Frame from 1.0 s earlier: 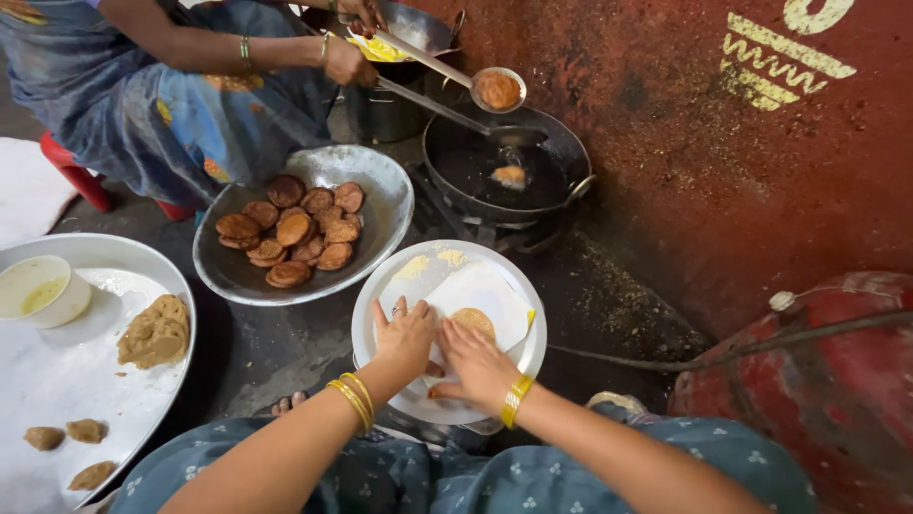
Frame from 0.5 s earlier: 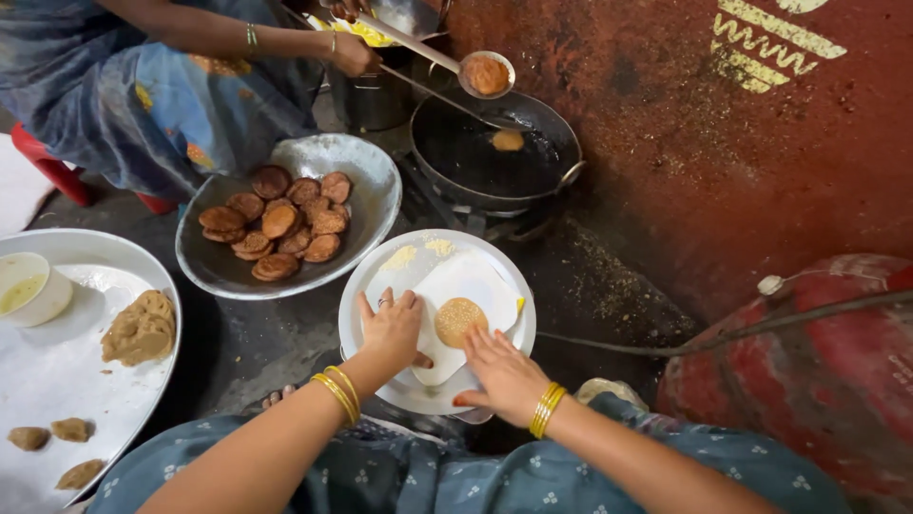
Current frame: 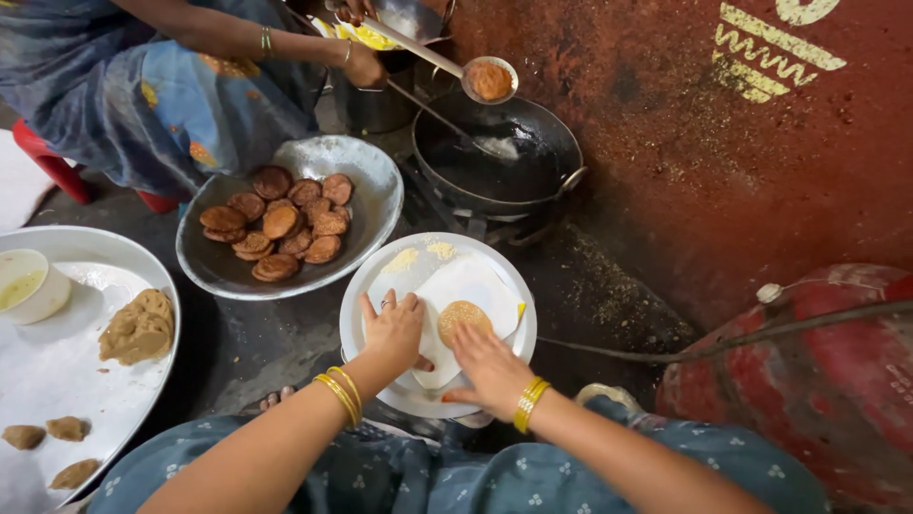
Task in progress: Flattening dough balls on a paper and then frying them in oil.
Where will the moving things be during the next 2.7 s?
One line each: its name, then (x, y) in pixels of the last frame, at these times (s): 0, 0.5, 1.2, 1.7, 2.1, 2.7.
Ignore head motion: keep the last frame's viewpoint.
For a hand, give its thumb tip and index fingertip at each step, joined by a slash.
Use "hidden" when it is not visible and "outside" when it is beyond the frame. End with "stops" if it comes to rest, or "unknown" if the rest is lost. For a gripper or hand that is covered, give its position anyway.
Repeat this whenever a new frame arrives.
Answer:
flat round dough disc: (464, 324) (462, 336) (465, 336) (477, 334) (486, 333) (513, 202)
white paper sheet with yellow print: (469, 310) (469, 310) (466, 334) (473, 343) (454, 338) (459, 330)
left hand: (428, 372)/(418, 304) (430, 352)/(415, 307) (415, 314)/(415, 308) (483, 315)/(487, 317) (448, 299)/(466, 304) (410, 315)/(389, 283)
right hand: (443, 392)/(454, 322) (440, 375)/(459, 311) (484, 321)/(477, 300) (490, 321)/(473, 321) (487, 320)/(475, 319) (510, 195)/(509, 194)

